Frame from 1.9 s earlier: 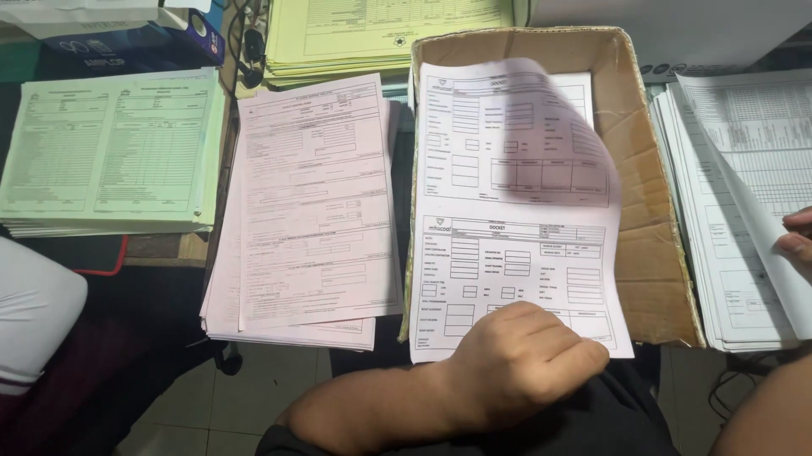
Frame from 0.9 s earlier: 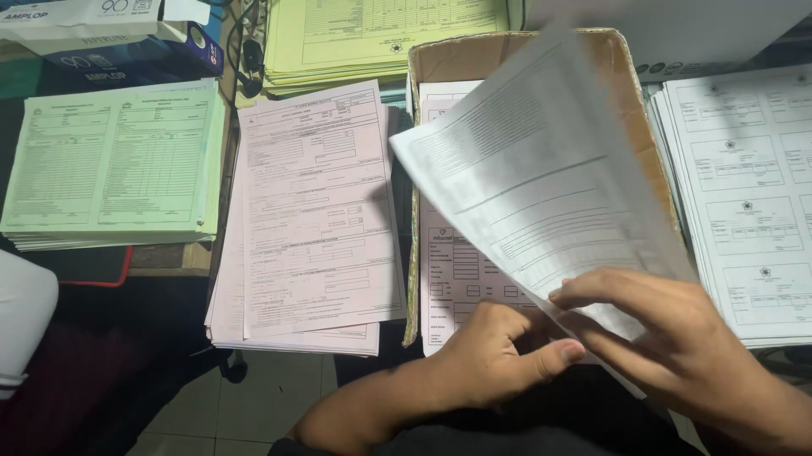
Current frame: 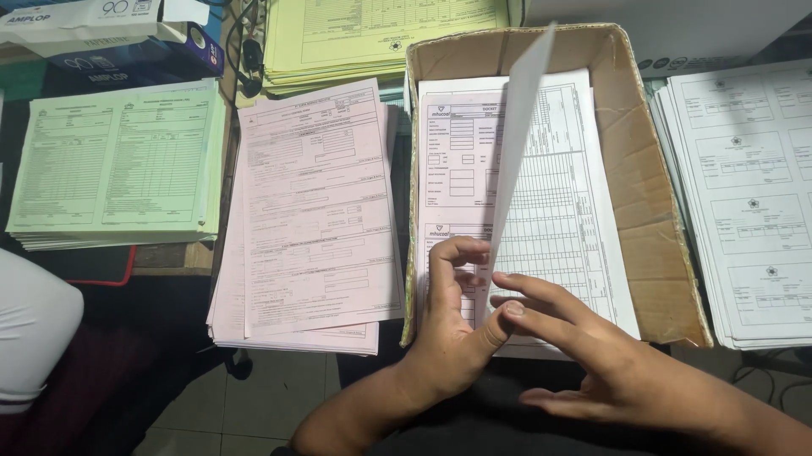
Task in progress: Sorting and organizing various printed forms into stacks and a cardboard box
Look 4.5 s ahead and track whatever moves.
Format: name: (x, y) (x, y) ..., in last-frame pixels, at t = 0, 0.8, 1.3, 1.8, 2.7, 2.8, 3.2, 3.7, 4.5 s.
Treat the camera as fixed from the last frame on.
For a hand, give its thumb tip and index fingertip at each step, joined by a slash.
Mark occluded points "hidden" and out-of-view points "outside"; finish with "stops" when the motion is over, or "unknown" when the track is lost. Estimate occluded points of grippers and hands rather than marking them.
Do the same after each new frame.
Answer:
cardboard box: (548, 184) (548, 184) (548, 184) (548, 184) (529, 180) (527, 181) (550, 180) (556, 194) (556, 194)
white form with dense table: (546, 203) (520, 207) (512, 205) stops
left hand: (513, 311)/(483, 250) (405, 351)/(400, 343) (416, 327)/(397, 264) (415, 320)/(402, 259) (421, 339)/(403, 237) (420, 336)/(403, 238) (403, 335)/(386, 236) (356, 288)/(339, 254) (359, 280)/(344, 255)
right hand: (529, 400)/(503, 313) (528, 355)/(494, 289) (516, 351)/(492, 290) (509, 347)/(484, 293) (688, 278)/(640, 196) (681, 283)/(640, 194) (693, 223)/(676, 175) (731, 100)/(755, 69) (731, 99)/(766, 61)

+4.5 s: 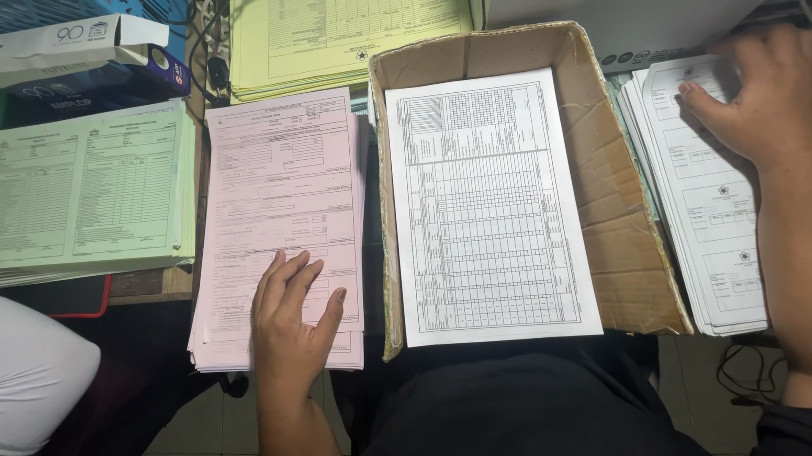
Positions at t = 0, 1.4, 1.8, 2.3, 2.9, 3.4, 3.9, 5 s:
white form with eight cards: (730, 190) (730, 190) (730, 190) (730, 190) (760, 195) (748, 195) (748, 195) (760, 183)
left hand: (338, 291)/(321, 266) (316, 301)/(297, 266) stops
right hand: (686, 89)/(716, 51) (699, 344)/(673, 284) (696, 339)/(677, 284) (693, 338)/(672, 313) (717, 329)/(691, 294) (716, 333)/(697, 287) (719, 334)/(702, 301) (765, 292)/(767, 289)

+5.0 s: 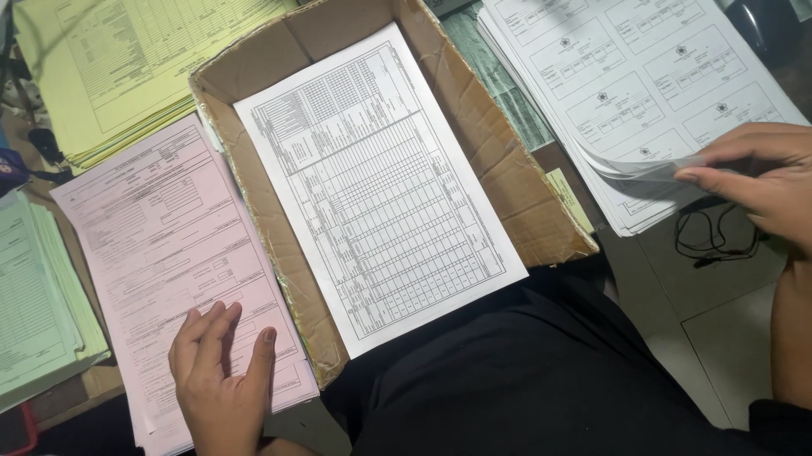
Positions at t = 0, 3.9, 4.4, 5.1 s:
pink printed form: (178, 263) (374, 199) (371, 130) (371, 130)
white form with eight cards: (647, 66) (548, 156) (391, 211) (418, 222)
left hand: (267, 334)/(238, 309) (498, 316)/(493, 280) (378, 306)/(464, 293) (438, 384)/(453, 411)
right hand: (680, 169)/(681, 166) (653, 285)/(614, 249) (467, 330)/(425, 319) (526, 318)/(469, 305)

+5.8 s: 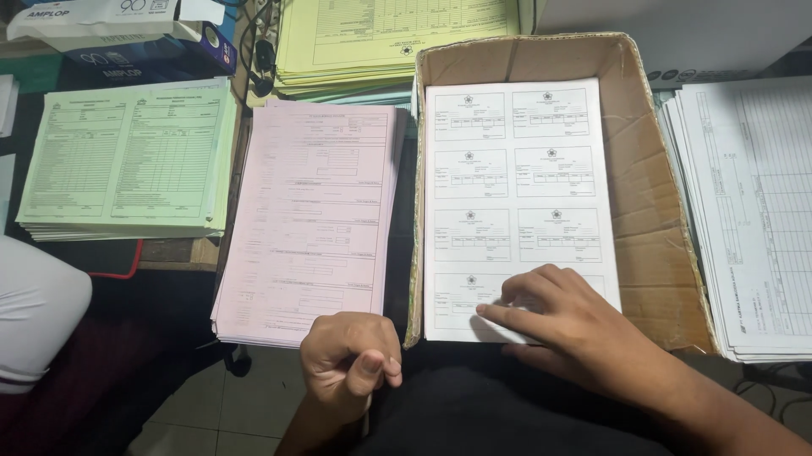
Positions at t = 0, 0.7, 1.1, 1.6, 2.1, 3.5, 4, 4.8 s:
white form with lined table: (759, 215) (759, 215) (759, 215) (759, 215) (759, 215) outside stops
left hand: (382, 348)/(393, 370) (366, 324)/(383, 232) (432, 339)/(422, 232) (349, 268)/(341, 242) (360, 267)/(350, 243) stops
right hand: (502, 346)/(480, 311) (775, 238)/(722, 184) (676, 276)/(650, 203) outside (810, 101)/(792, 68) (792, 90)/(799, 69) (792, 95)/(811, 92) (788, 98)/(788, 85)

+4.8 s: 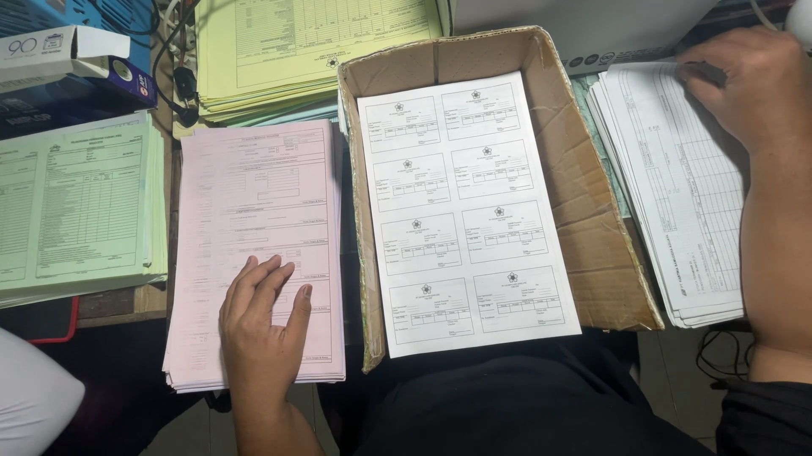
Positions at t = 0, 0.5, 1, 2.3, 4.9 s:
white form with lined table: (698, 190) (714, 179) (687, 221) (559, 208) (790, 102)
left hand: (305, 290)/(292, 269) (304, 295)/(289, 268) (499, 407)/(471, 313) (469, 286)/(462, 266) (433, 268)/(415, 229)
right hand: (685, 69)/(682, 57) (726, 50)/(722, 46) (650, 120)/(648, 120) (508, 317)/(511, 295) (766, 187)/(751, 112)

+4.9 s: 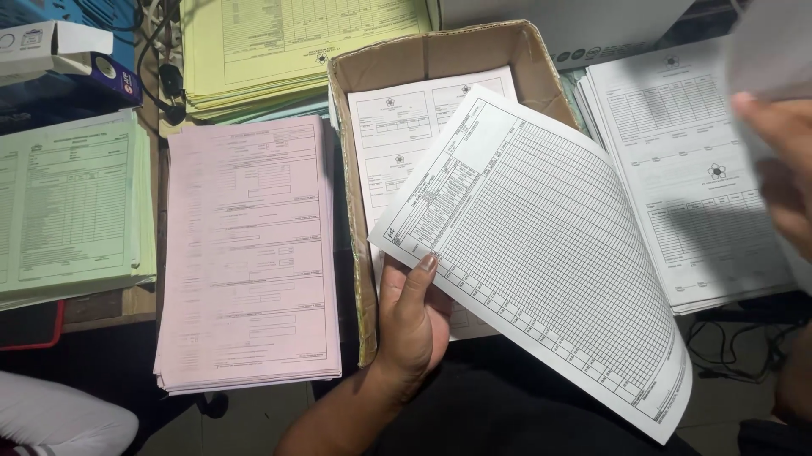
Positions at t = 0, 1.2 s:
white form with lined table: (777, 89) (699, 176)
right hand: (752, 175)/(738, 100) (658, 118)/(681, 86)

